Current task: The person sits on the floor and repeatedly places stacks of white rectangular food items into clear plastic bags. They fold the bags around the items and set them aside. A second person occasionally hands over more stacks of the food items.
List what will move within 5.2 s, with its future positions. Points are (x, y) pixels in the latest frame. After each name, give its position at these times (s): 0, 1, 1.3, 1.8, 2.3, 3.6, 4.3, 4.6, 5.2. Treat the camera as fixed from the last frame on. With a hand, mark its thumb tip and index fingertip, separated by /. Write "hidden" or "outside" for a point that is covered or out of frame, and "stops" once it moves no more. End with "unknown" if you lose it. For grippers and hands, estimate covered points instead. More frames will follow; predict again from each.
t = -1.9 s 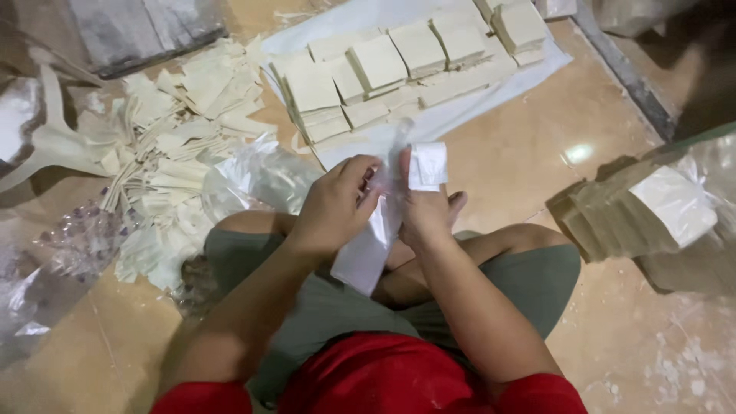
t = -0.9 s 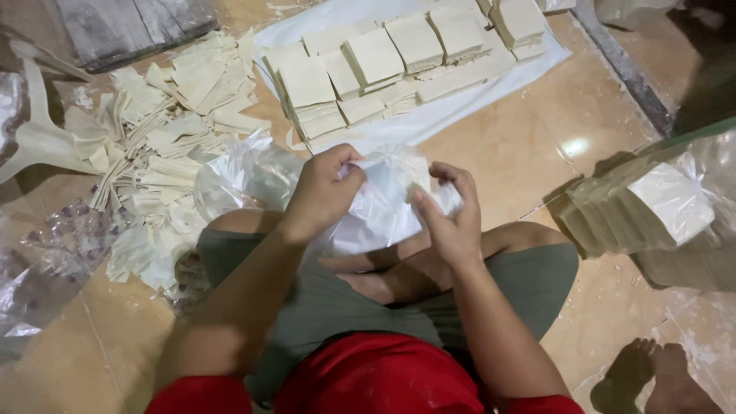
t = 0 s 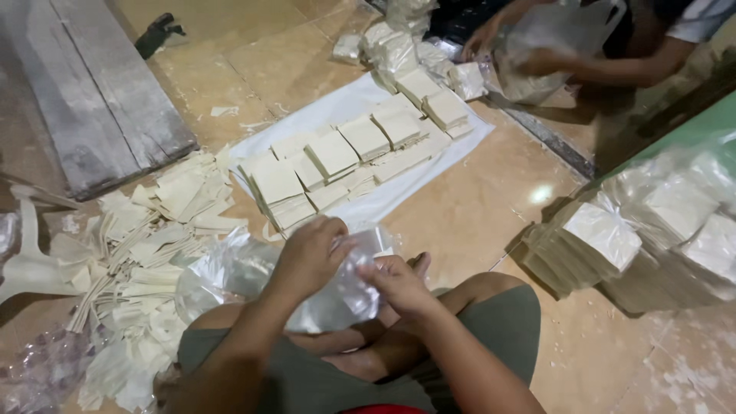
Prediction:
clear plastic bag: (343, 282) (362, 258) (370, 256) (364, 252) (365, 258) (366, 272) (355, 246) (371, 247) (421, 206)
left hand: (352, 242)/(344, 236) (340, 254)/(341, 253) (347, 260)/(348, 253) (372, 274)/(362, 261) (360, 256)/(360, 259) (371, 285)/(372, 267) (317, 232)/(315, 234) (351, 242)/(348, 242) (249, 255)/(227, 256)
right hand: (351, 277)/(365, 287) (378, 260)/(382, 277) (368, 266)/(371, 274) (368, 250)/(368, 264) (362, 257)/(387, 273) (369, 250)/(379, 264) (417, 259)/(424, 263) (396, 240)/(386, 209) (440, 210)/(452, 207)

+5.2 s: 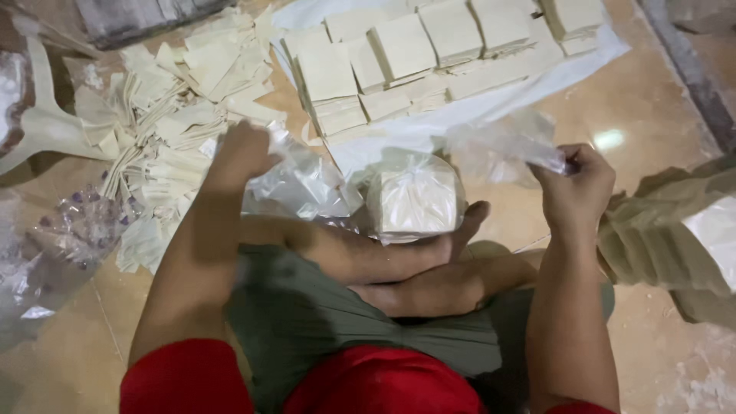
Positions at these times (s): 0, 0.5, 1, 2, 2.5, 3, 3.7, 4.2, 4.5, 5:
clear plastic bag: (506, 147) (480, 158) (479, 162) (486, 155) (455, 176) (446, 211) (415, 139) (420, 186) (429, 210) (432, 200)
stack of white square wrappers: (325, 72) (325, 65) (325, 70) (344, 53) (494, 137) (475, 211) (436, 143) (416, 225) (439, 262) (453, 256)
left hand: (284, 156)/(261, 151) (317, 84)/(312, 97) (326, 78)/(295, 90) (333, 72)/(319, 63) (462, 167)/(413, 85) (440, 208)/(476, 170) (398, 113)/(378, 97) (438, 159)/(449, 146) (442, 172)/(461, 137) (398, 126)/(410, 77)
right hand: (529, 160)/(549, 160) (507, 157)/(497, 170) (520, 171)/(512, 161) (506, 150)/(528, 163) (500, 133)/(499, 154) (488, 154)/(494, 178) (439, 221)/(430, 198) (454, 245)/(435, 237) (498, 234)/(478, 234) (509, 233)/(497, 246)

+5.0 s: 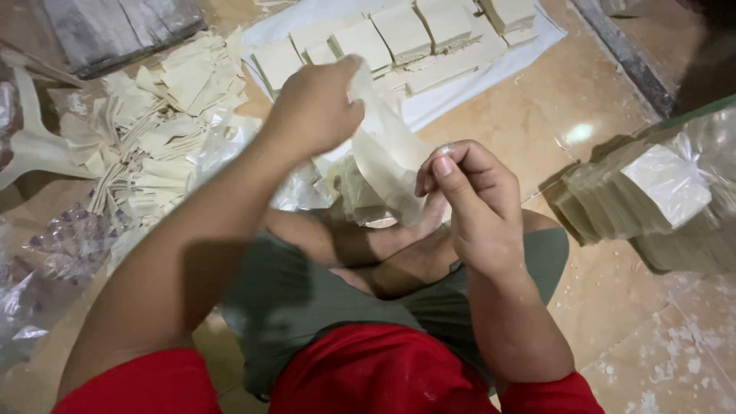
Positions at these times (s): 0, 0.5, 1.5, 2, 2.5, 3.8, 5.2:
clear plastic bag: (385, 155) (388, 171) (396, 193) (386, 189) (385, 178) (379, 183) (382, 170)
stack of white square wrappers: (389, 170) (391, 181) (395, 202) (386, 194) (385, 184) (379, 188) (382, 177)
left hand: (352, 101)/(359, 61) (305, 110)/(319, 112) (406, 161)/(412, 154) (395, 144)/(387, 165) (399, 140)/(396, 151) (385, 159)/(378, 148) (378, 132)/(376, 119)
right hand: (440, 159)/(435, 174) (441, 159)/(443, 176) (403, 174)/(388, 110) (403, 153)/(406, 139) (400, 146)/(405, 132) (387, 152)/(390, 148) (383, 139)/(375, 105)

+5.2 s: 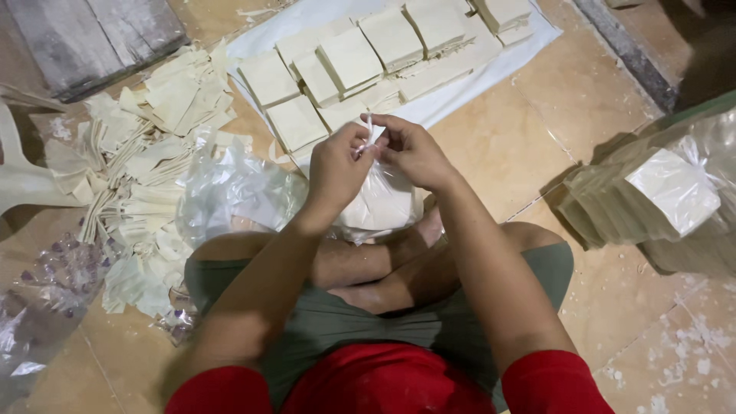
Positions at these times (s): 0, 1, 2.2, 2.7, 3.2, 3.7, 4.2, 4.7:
clear plastic bag: (377, 186) (372, 190) (377, 199) (350, 202) stops
stack of white square wrappers: (377, 193) (373, 197) (377, 202) (356, 202) stops
clear plastic bag: hidden hidden hidden hidden (239, 185) (249, 179) (219, 160) (234, 214)
left hand: (371, 150)/(368, 137) (366, 175)/(357, 148) (375, 171)/(369, 157) (260, 167)/(229, 136) (214, 158)/(213, 164) (255, 166)/(228, 149) (196, 134)/(192, 141) (211, 171)/(211, 174)
right hand: (377, 155)/(366, 120) (399, 147)/(402, 146) (395, 175)/(402, 151) (356, 193)/(361, 154) (356, 193)/(362, 155) (357, 195)/(368, 157) (356, 195)/(368, 156) (293, 198)/(299, 149)

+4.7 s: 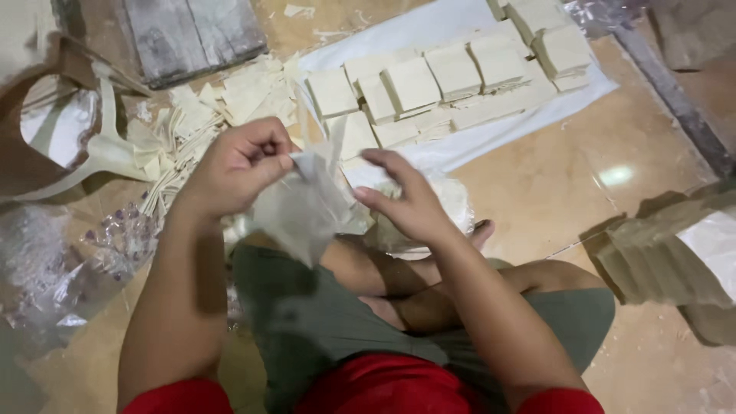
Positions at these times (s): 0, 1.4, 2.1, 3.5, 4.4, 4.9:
clear plastic bag: (301, 201) (291, 194) (289, 220) (400, 239) (539, 153) (530, 167)
left hand: (290, 160)/(289, 162) (300, 128)/(298, 134) (244, 155)/(248, 175) (401, 233)/(404, 229) (357, 124)/(359, 125) (358, 137)/(341, 147)
right hand: (351, 196)/(361, 154) (283, 239)/(281, 225) (312, 178)/(306, 170) (399, 216)/(408, 234) (560, 159)/(565, 131) (543, 158)/(541, 172)

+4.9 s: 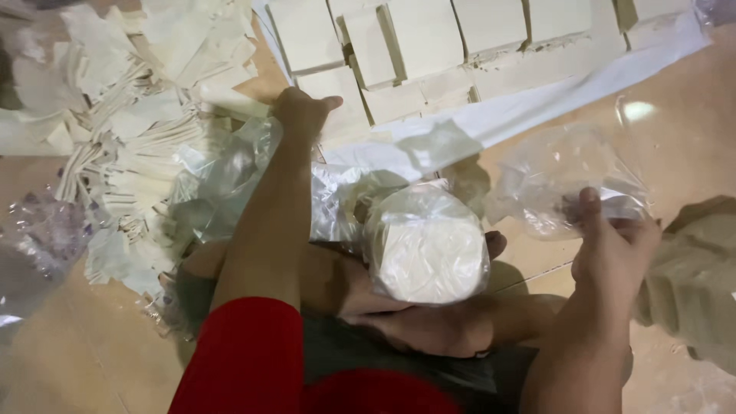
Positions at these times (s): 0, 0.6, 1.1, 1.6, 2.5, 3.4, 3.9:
clear plastic bag: (566, 182) (545, 187) (556, 178) (606, 252) (427, 186) (450, 356) outside
stack of white square wrappers: (336, 101) (333, 94) (298, 130) (624, 390) (421, 175) (444, 378) outside
left hand: (342, 99)/(318, 112) (336, 99)/(306, 97) (273, 128)/(265, 97) (560, 394)/(668, 400) (401, 163)/(385, 132) (453, 188)/(482, 174) (470, 386)/(516, 393)
right hand: (590, 187)/(581, 200) (582, 189)/(583, 192) (605, 168)/(616, 176) (625, 217)/(601, 234) (458, 272)/(454, 271) outside outside

